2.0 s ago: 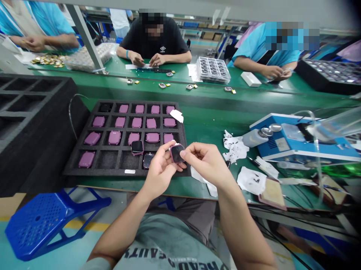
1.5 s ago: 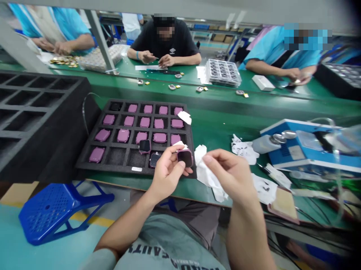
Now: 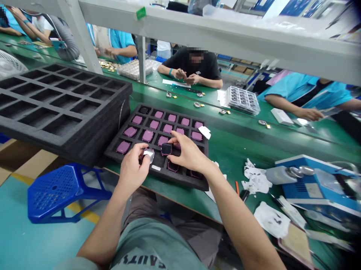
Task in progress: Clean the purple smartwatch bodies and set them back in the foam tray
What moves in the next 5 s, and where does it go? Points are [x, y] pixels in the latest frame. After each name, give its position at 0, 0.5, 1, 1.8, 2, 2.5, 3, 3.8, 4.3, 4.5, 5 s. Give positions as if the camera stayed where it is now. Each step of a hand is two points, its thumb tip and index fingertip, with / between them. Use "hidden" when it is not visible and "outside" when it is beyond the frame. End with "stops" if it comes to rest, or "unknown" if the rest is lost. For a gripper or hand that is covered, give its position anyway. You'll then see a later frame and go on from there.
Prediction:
purple smartwatch body with black screen: [148, 156] [159, 156] [161, 155] [165, 152] stops
purple smartwatch body with black screen: [166, 149] [194, 144] [203, 158] [207, 159] [205, 150] [195, 144] [199, 147] [206, 150] [225, 162] [218, 155] [218, 157]
white wiping cloth with black stains: [272, 220] [272, 220] [272, 220] [272, 220] [272, 220] [272, 220] [272, 220] [290, 199] [226, 174] [221, 169] [224, 169]
left hand: [146, 155]/[148, 147] [157, 154]/[160, 148] [188, 175]/[184, 147] [209, 170]/[205, 147] [209, 162]/[201, 141] [201, 155]/[191, 137] [204, 157]/[197, 137] [210, 161]/[204, 141] [228, 174]/[221, 153] [226, 168]/[214, 147] [226, 169]/[213, 147]
right hand: [171, 156]/[167, 132] [194, 154]/[206, 125] [201, 168]/[218, 135] [219, 178]/[246, 144] [265, 174]/[272, 163] [229, 161]/[225, 156] [313, 221]/[305, 218] [324, 206]/[307, 206] [250, 165]/[240, 169] [252, 167]/[231, 167] [239, 172]/[228, 171]

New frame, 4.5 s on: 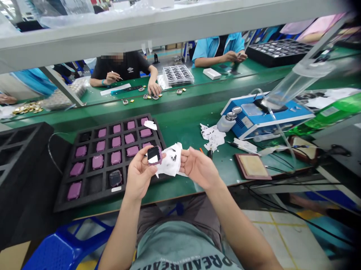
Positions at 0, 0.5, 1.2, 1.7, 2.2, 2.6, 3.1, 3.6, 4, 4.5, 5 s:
purple smartwatch body with black screen: [153, 155] [156, 156] [168, 167] [166, 166] [163, 163] [161, 160] [163, 165] [166, 167] [167, 169] [170, 177] [164, 166]
white wiping cloth with black stains: [171, 160] [174, 158] [179, 153] [177, 157] [182, 162] [197, 156] [186, 148] [180, 155] [177, 156] [172, 161] [174, 163]
left hand: [159, 166]/[153, 147] [162, 165]/[152, 148] [172, 181]/[165, 157] [172, 180]/[165, 158] [171, 175]/[160, 156] [167, 171]/[157, 152] [169, 180]/[161, 156] [174, 182]/[165, 156] [175, 184]/[167, 158] [176, 186]/[168, 167] [170, 179]/[165, 161]
right hand: [185, 148]/[175, 155] [177, 158]/[174, 160] [184, 153]/[181, 157] [180, 163]/[176, 166] [183, 172]/[182, 179] [204, 154]/[203, 156] [190, 149]/[191, 156] [182, 160]/[178, 165] [179, 163]/[173, 160] [177, 162]/[172, 164] [180, 162]/[174, 155]

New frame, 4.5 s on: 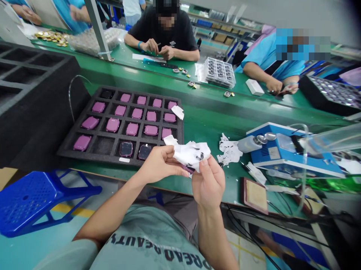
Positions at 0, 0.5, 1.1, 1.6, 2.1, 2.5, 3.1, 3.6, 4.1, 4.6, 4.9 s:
purple smartwatch body with black screen: [187, 169] [186, 155] [184, 140] [185, 139] [186, 139] [187, 139] [187, 144] [188, 159] [186, 161] [184, 166] [185, 167]
white wiping cloth with black stains: [192, 154] [193, 156] [288, 182] [253, 184] [268, 189] [269, 190] [280, 192] [207, 149] [192, 154] [188, 158] [189, 160]
left hand: [193, 181]/[187, 158] [188, 171]/[184, 150] [190, 147]/[181, 132] [192, 146]/[183, 131] [193, 145]/[184, 131] [193, 146]/[184, 131] [192, 153]/[185, 132] [190, 175]/[192, 150] [191, 177]/[194, 154] [191, 181]/[191, 163] [192, 187]/[193, 162]
right hand: [201, 158]/[192, 156] [205, 159]/[199, 149] [303, 184]/[285, 184] [274, 193]/[270, 193] [291, 197]/[286, 198] [272, 202]/[270, 203] [288, 200]/[283, 204] [224, 148]/[220, 144] [194, 160]/[187, 157] [193, 170]/[187, 168] [200, 169]/[195, 171]

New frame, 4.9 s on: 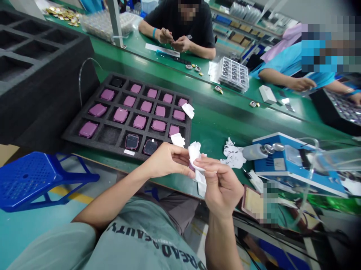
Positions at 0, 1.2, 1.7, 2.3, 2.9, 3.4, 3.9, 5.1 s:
purple smartwatch body with black screen: [192, 166] [192, 151] [192, 153] [191, 149] [195, 153] [193, 157] [193, 160] [193, 151]
white wiping cloth with black stains: [196, 159] [212, 164] [215, 150] [209, 154] [228, 156] [206, 150] [197, 158] [225, 169]
left hand: [197, 187]/[200, 161] [191, 164]/[194, 139] [190, 170]/[192, 141] [194, 167]/[189, 139] [197, 167]/[195, 142] [196, 174]/[196, 146] [196, 177]/[194, 151] [192, 166]/[193, 140]
right hand: [207, 170]/[202, 171] [229, 162]/[223, 160] [227, 156]/[222, 153] [208, 164]/[207, 158] [234, 165]/[233, 162] [209, 162]/[209, 155] [208, 162]/[206, 162] [242, 171]/[238, 167]

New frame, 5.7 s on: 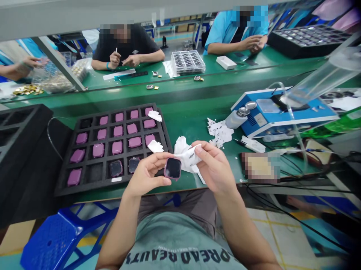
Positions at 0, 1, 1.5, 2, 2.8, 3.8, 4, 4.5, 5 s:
purple smartwatch body with black screen: [173, 169] [167, 161] [168, 159] [171, 162] [168, 158] [166, 161] [166, 159] [168, 159] [172, 161]
white wiping cloth with black stains: [190, 157] [179, 165] [196, 159] [184, 148] [194, 161] [177, 159] [179, 165] [202, 160] [193, 153]
left hand: [174, 185]/[173, 157] [174, 178]/[165, 154] [174, 173]/[164, 151] [176, 179]/[169, 154] [173, 172]/[163, 149] [171, 174]/[164, 152] [172, 174]/[163, 151] [174, 173]/[163, 151] [178, 177]/[168, 153]
right hand: [197, 146]/[193, 146] [184, 170]/[177, 172] [205, 154]/[201, 155] [194, 149]/[191, 145] [204, 155]/[200, 156] [187, 164]/[182, 161] [190, 167]/[186, 166] [214, 155]/[211, 155] [206, 151]/[203, 152]

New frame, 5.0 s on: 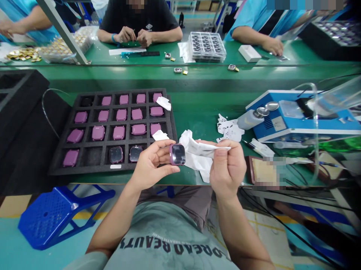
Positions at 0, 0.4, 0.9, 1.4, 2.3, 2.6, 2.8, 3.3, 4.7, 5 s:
purple smartwatch body with black screen: [178, 154] [178, 154] [173, 153] [171, 150] [177, 155] [177, 154] [175, 156] [175, 157] [143, 137] [138, 138]
white wiping cloth with black stains: [203, 149] [195, 156] [191, 165] [192, 168] [197, 147] [193, 148] [187, 152] [181, 158] [201, 126] [201, 126]
left hand: [182, 173]/[174, 145] [182, 172]/[175, 145] [180, 171]/[169, 144] [177, 167]/[165, 143] [182, 173]/[172, 146] [183, 174]/[173, 146] [184, 176]/[172, 145] [184, 179]/[175, 150] [151, 147]/[139, 130] [147, 148]/[133, 131]
right hand: [220, 149]/[215, 149] [204, 160]/[197, 162] [200, 169]/[194, 172] [201, 169]/[195, 170] [206, 150]/[204, 141] [201, 152]/[198, 143] [194, 156]/[192, 148] [195, 151]/[188, 152] [213, 112]/[215, 110] [164, 132]/[168, 130]

